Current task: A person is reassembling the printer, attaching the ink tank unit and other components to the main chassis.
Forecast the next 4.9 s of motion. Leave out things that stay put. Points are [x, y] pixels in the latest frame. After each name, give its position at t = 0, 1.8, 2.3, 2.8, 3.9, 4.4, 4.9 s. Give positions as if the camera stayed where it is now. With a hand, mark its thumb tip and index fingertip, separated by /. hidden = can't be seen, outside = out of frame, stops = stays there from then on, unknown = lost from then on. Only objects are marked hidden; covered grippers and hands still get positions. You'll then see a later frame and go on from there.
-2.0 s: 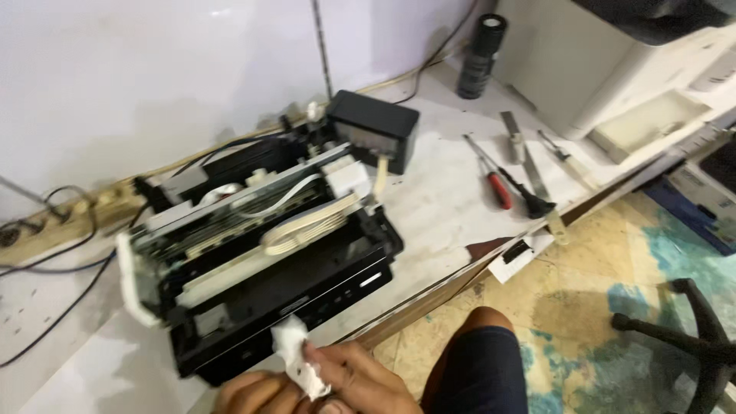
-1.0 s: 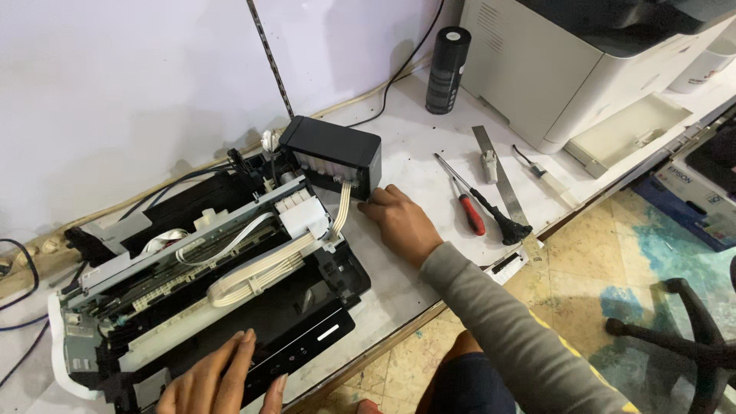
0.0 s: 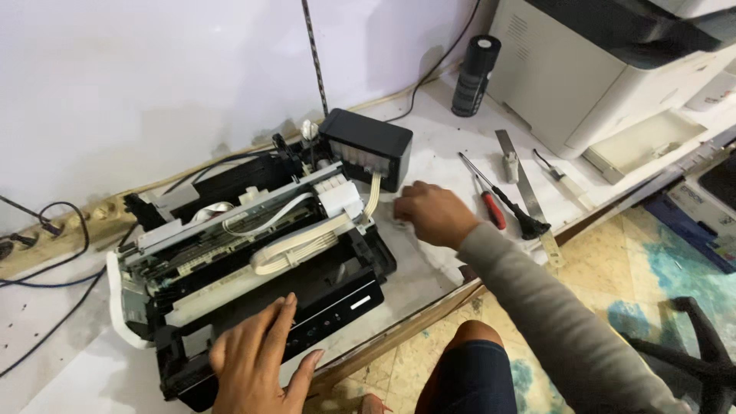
crumpled white tissue: [399, 219] [415, 216] stops
left hand: [319, 353]/[292, 297] outside outside unknown
right hand: [400, 210]/[399, 213] [430, 199]/[426, 189] [432, 200]/[431, 191] [420, 196]/[422, 188] [427, 203]/[428, 193] stops

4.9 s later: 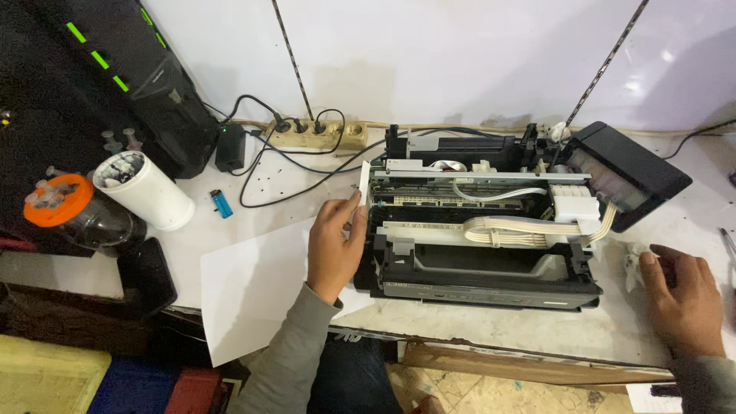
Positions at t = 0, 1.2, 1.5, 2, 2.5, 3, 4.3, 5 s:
left hand: [362, 211]/[360, 192] [352, 217]/[358, 209] [351, 252]/[362, 221] [364, 243]/[332, 211] [291, 290]/[286, 316] [286, 282]/[285, 294] [293, 265]/[305, 262] [291, 284]/[282, 306]
right hand: [648, 260]/[656, 250] [646, 258]/[652, 251] [646, 258]/[652, 249] [657, 257]/[662, 248] [667, 260]/[670, 250] [659, 261]/[665, 248] [661, 258]/[665, 248] [686, 278]/[684, 267]

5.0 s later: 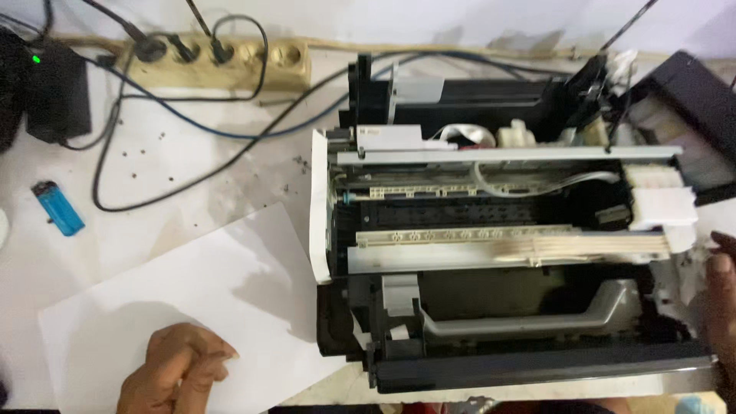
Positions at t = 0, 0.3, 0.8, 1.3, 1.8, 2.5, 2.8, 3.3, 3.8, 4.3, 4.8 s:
left hand: [215, 350]/[203, 393] [176, 348]/[199, 352] [202, 356]/[200, 393] [203, 348]/[174, 316] [201, 349]/[170, 312] [210, 353]/[194, 312] [218, 356]/[195, 321] [221, 357]/[205, 322] [224, 359]/[209, 325] [224, 358]/[210, 325] [229, 359]/[219, 326]
right hand: [722, 260]/[710, 239] [726, 261]/[714, 239] [721, 259]/[715, 238] [718, 258]/[721, 236] [727, 259]/[729, 235] [722, 259]/[725, 236] [721, 259]/[726, 236] [721, 257]/[723, 236] [722, 259]/[725, 237] [720, 258]/[720, 239] [721, 256]/[716, 236]

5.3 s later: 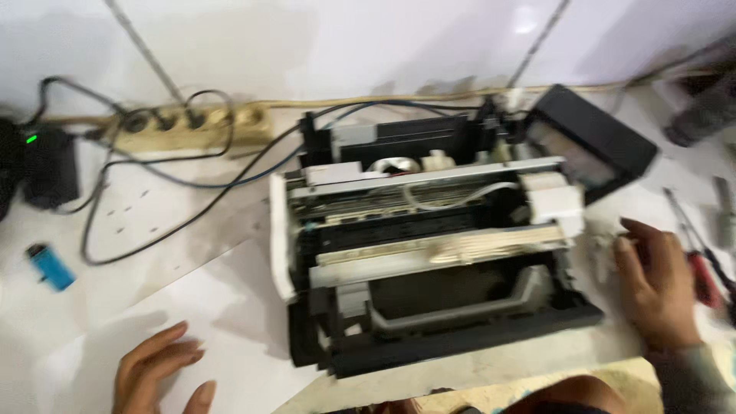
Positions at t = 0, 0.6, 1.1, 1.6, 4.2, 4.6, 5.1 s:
left hand: [212, 380]/[199, 354] [240, 376]/[215, 325] [392, 368]/[385, 307] [365, 349]/[357, 301] unknown
right hand: [623, 243]/[626, 221] [548, 189]/[569, 189] [569, 128]/[575, 134] [511, 132]/[504, 124] outside [656, 354]/[683, 350] [641, 301]/[665, 285]

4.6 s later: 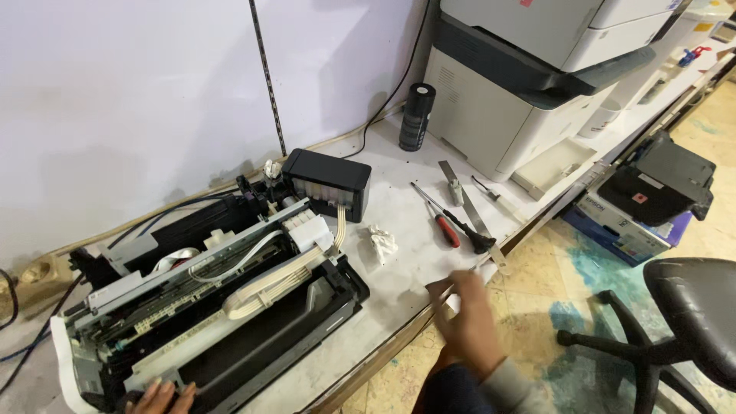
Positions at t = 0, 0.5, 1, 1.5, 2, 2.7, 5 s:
small grey printer bracket: [455, 192] [455, 192] [457, 179] [378, 124] [252, 158] [251, 177] hidden
left hand: [193, 394]/[192, 387] [222, 410]/[195, 375] [218, 409]/[191, 378] [229, 412]/[202, 378] [241, 413]/[224, 374] [251, 409]/[225, 370] [74, 330]/[86, 312]
right hand: [434, 295]/[442, 284] [410, 264]/[417, 246] [444, 180]/[459, 171] [378, 132]/[388, 122] [247, 174]/[252, 156] [250, 172]/[251, 171] unknown

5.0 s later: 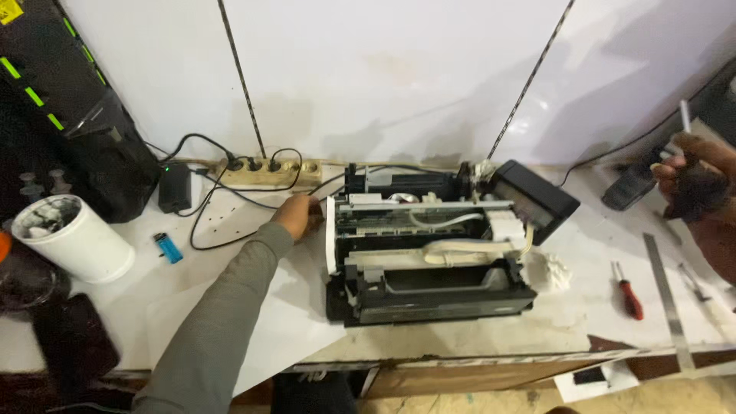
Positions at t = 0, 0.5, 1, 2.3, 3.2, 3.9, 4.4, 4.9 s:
long black-handled screwdriver: hidden hidden [625, 214] [660, 221] [669, 234] [621, 114] [549, 120] [545, 125]
left hand: [318, 219]/[323, 212] [312, 222]/[318, 215] [324, 221]/[320, 219] [441, 234]/[449, 235] [469, 238]/[471, 243] [505, 173]/[501, 177] [479, 183]/[471, 184] [476, 180]/[475, 184]

